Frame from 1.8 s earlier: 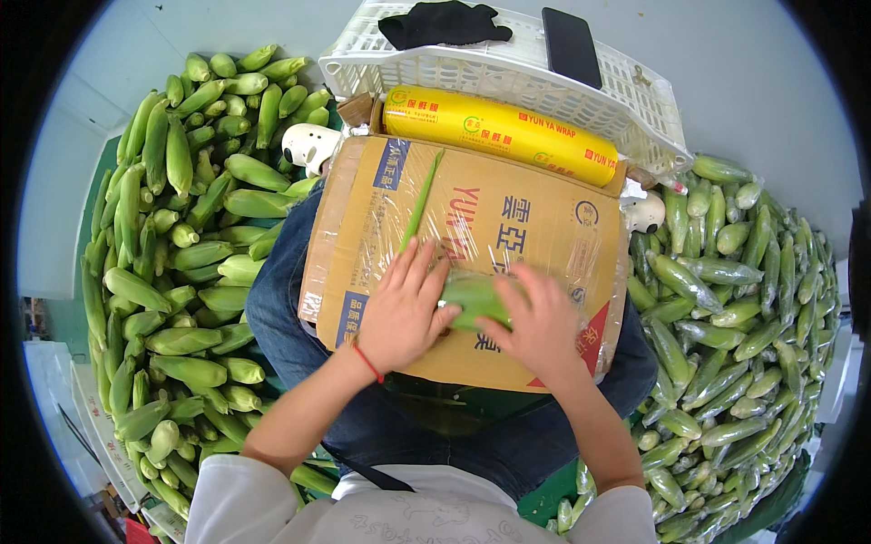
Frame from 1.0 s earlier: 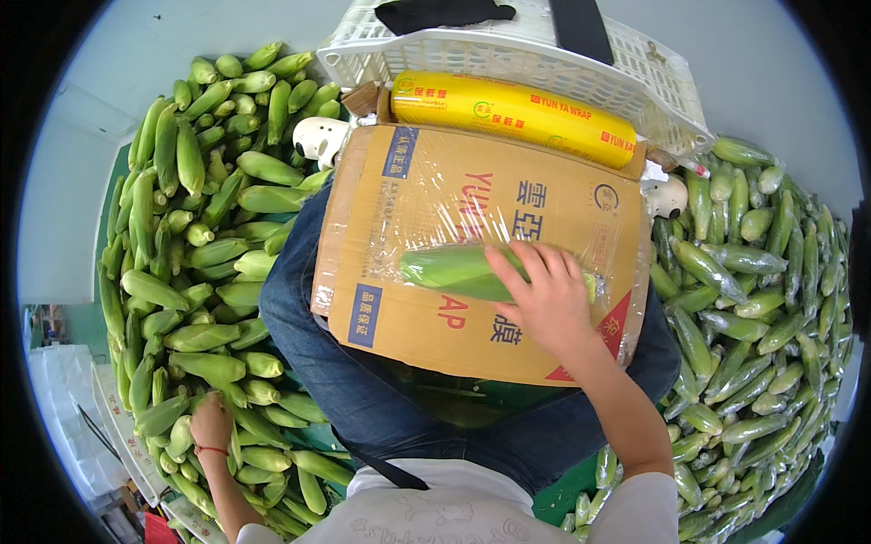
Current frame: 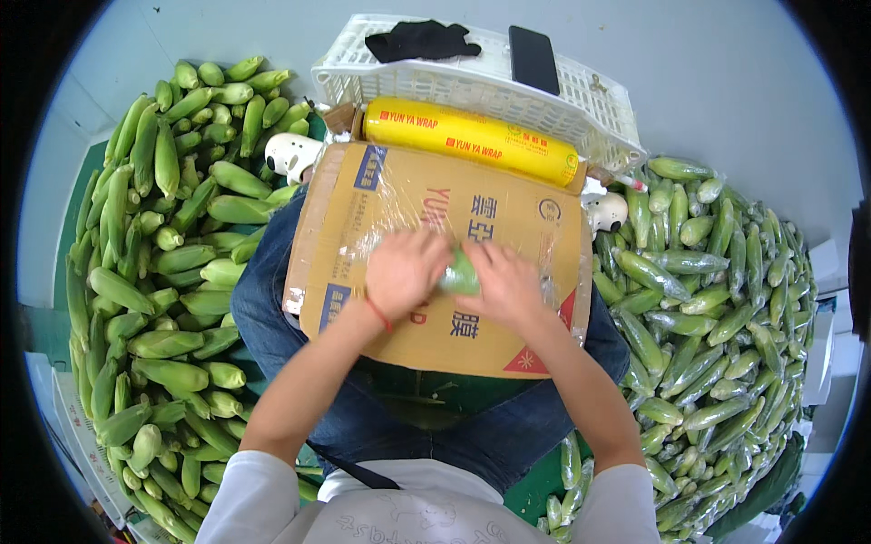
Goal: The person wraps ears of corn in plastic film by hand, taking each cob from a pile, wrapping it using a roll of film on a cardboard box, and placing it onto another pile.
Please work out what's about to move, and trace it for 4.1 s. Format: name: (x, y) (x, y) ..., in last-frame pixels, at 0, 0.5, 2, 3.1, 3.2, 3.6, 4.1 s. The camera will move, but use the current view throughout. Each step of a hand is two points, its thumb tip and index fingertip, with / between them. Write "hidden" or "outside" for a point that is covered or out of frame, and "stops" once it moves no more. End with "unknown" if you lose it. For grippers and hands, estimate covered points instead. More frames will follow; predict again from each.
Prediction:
green ear of corn: (456, 269) (458, 248) (473, 378) (612, 381) (674, 355) (664, 328) (664, 328)
left hand: (444, 272)/(441, 240) (449, 214)/(448, 179) (371, 339)/(390, 325) (498, 424)/(510, 374) (461, 400)/(472, 360) (377, 266)/(372, 226) (340, 182)/(336, 180)
right hand: (462, 303)/(465, 251) (460, 276)/(461, 227) (508, 392)/(519, 365) (643, 381)/(617, 358) (694, 364)/(683, 350) (500, 315)/(527, 280) (507, 264)/(515, 251)

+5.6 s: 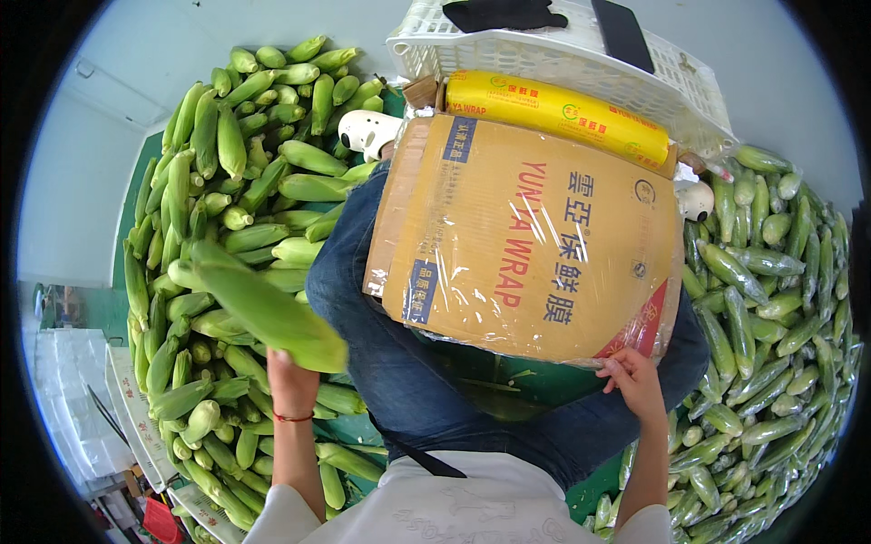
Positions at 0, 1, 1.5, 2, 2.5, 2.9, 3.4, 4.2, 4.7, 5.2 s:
green ear of corn: (269, 310) (544, 270) (543, 301) (570, 241) (565, 279) (552, 281) (554, 411) (518, 385) (576, 410) (659, 373)
left hand: (289, 350)/(292, 315) (425, 268)/(427, 267) (507, 292)/(514, 263) (554, 198)/(544, 190) (537, 230)/(533, 181) (536, 211)/(536, 166) (549, 367)/(572, 339) (457, 301)/(469, 297) (481, 363)/(517, 404) (604, 413)/(627, 364)
right hand: (611, 361)/(607, 366) (572, 279)/(592, 259) (577, 284)/(588, 291) (539, 260)/(559, 213) (532, 308)/(550, 250) (533, 313)/(546, 264) (556, 394)/(516, 400) (526, 420)/(503, 396) (659, 366)/(640, 359) (650, 386)/(631, 355)

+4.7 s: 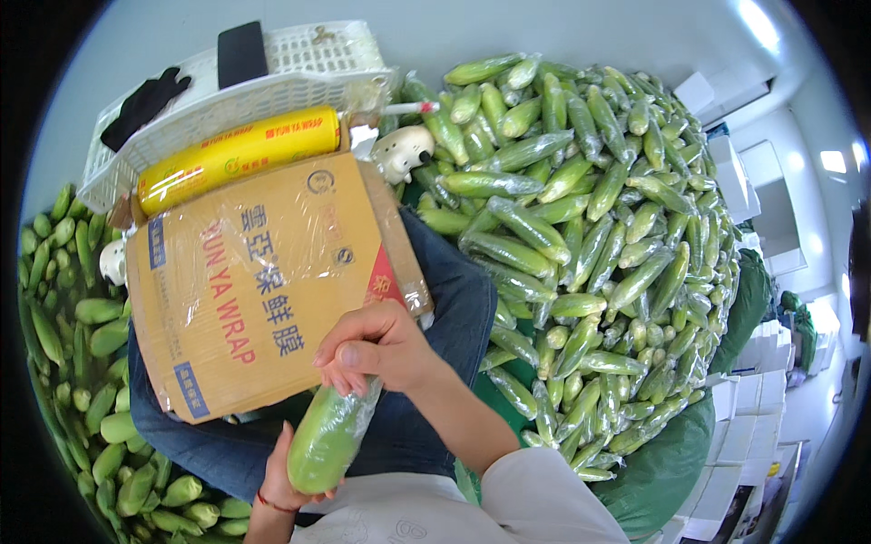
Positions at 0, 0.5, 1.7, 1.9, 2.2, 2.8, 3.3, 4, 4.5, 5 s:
green ear of corn: (335, 424) (401, 343) hidden hidden hidden hidden hidden hidden hidden hidden
green ear of corn: (179, 492) (179, 492) (179, 492) (179, 492) (179, 492) (179, 492) (189, 491) (160, 443) (286, 334) (253, 315)
left hand: (267, 420)/(324, 435) (369, 410)/(358, 356) (121, 293)/(115, 289) (182, 300)/(170, 287) (142, 258)/(138, 261) (209, 429)/(203, 428) (184, 484)/(198, 505) (194, 485)/(153, 458) (261, 377)/(242, 322) (113, 349)/(120, 356)
right hand: (333, 361)/(319, 362) (410, 356)/(381, 338) (274, 279)/(278, 223) (278, 298)/(275, 241) (276, 288)/(278, 237) (397, 345)/(398, 346) (383, 359)/(388, 362) (374, 367)/(379, 370) (320, 347)/(316, 323) (267, 305)/(273, 281)

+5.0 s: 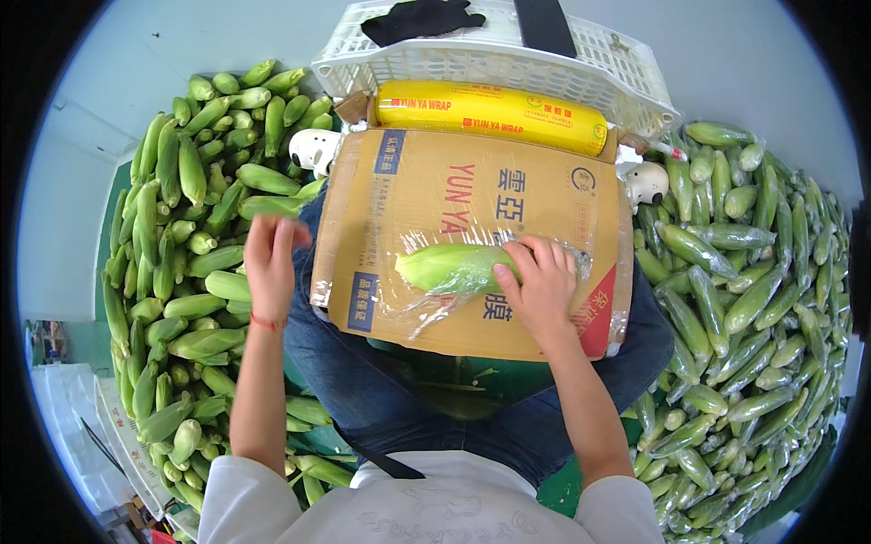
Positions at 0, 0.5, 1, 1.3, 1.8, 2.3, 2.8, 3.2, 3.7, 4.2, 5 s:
green ear of corn: (476, 268) (482, 259) (473, 262) (484, 289) (482, 256) (484, 251) (468, 311) (484, 410) (466, 396) (515, 392) (681, 370)
left hand: (297, 222)/(303, 232) (400, 306)/(391, 299) (466, 197)/(465, 193) (473, 268)/(457, 267) (466, 219)/(451, 217) (466, 213)/(459, 167) (470, 214)/(467, 167) (491, 333)/(501, 294) (450, 310)/(455, 299) (397, 331)/(436, 347) (531, 416)/(559, 382)
right hand: (498, 267)/(512, 248) (503, 251)/(516, 240) (502, 249)/(509, 241) (498, 267)/(509, 271) (474, 288)/(486, 242) (472, 302)/(470, 249) (461, 333)/(472, 286) (479, 411)/(473, 389) (498, 386)/(430, 398) (578, 360)/(563, 347) (689, 367)/(667, 348)

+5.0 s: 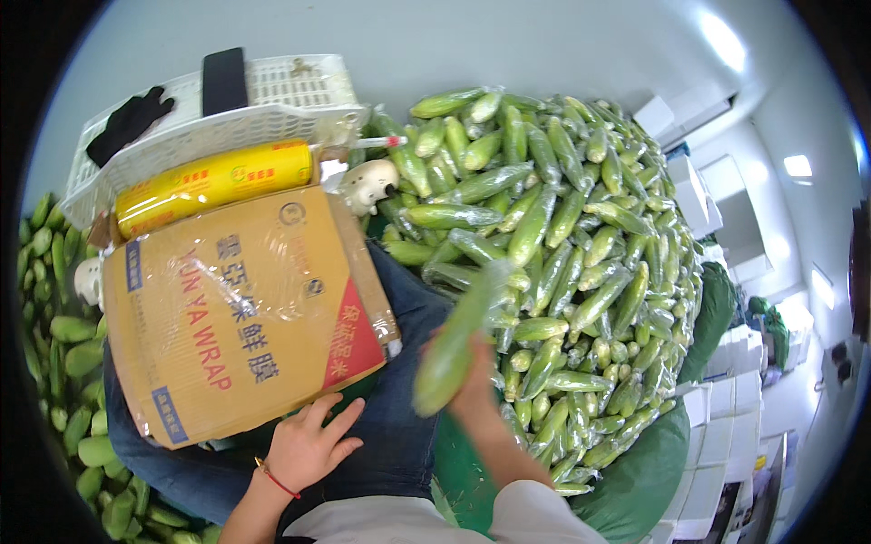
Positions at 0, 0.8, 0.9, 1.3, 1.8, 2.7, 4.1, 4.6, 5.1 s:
green ear of corn: hidden hidden hidden (114, 494) (145, 488) (196, 372) (206, 374) (190, 326) (190, 329)
left hand: (353, 447)/(353, 407) (113, 324)/(111, 324) (117, 339)/(113, 338) (194, 470)/(186, 469) (138, 473)/(146, 465) (208, 438)/(177, 388) (211, 362)/(206, 342) (195, 309)/(184, 314) (199, 280)/(187, 243)
right hand: (483, 328)/(453, 322) (290, 290)/(292, 270) (301, 290)/(301, 275) (370, 367)/(370, 371) (358, 362)/(360, 369) (349, 375)/(349, 375) (253, 327)/(270, 321) (255, 346)/(229, 296) (240, 346)/(204, 307)

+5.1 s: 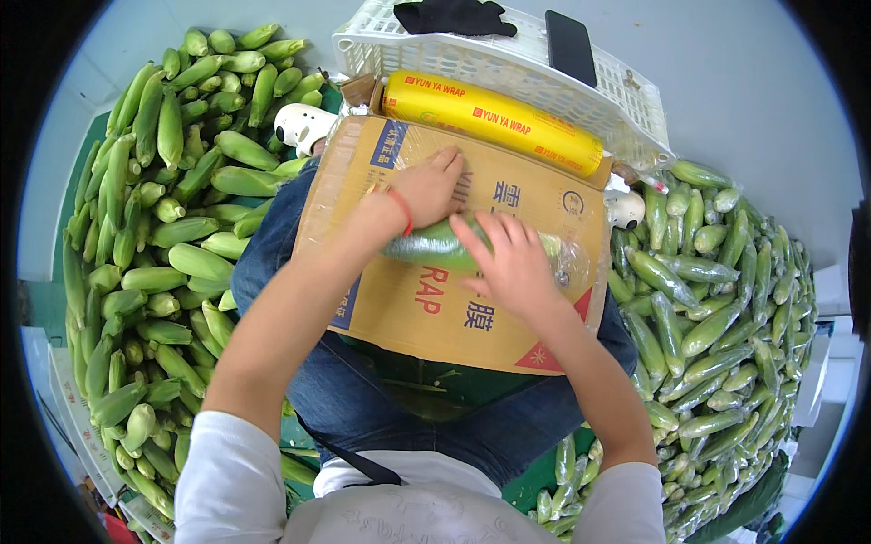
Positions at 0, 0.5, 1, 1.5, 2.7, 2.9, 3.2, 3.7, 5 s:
green ear of corn: (476, 246) (425, 425) (478, 379) (474, 353) (724, 400) hidden hidden hidden hidden
green ear of corn: (220, 329) (220, 329) (220, 329) (220, 329) (220, 329) (220, 329) (220, 329) hidden (191, 329)
left hand: (455, 197)/(458, 157) (456, 213)/(463, 165) (446, 308)/(451, 263) (355, 274)/(374, 290) (421, 318)/(426, 272) (374, 287)/(373, 245) (404, 232)/(402, 193) (351, 160)/(348, 164) (221, 366)/(217, 356)
right hand: (467, 278)/(463, 226) (452, 436)/(425, 387) (491, 374)/(431, 406) (503, 413)/(514, 367) (702, 401)/(699, 398) (746, 357)/(744, 355) (514, 311)/(531, 268) (529, 258)/(533, 249) (531, 353)/(533, 355)

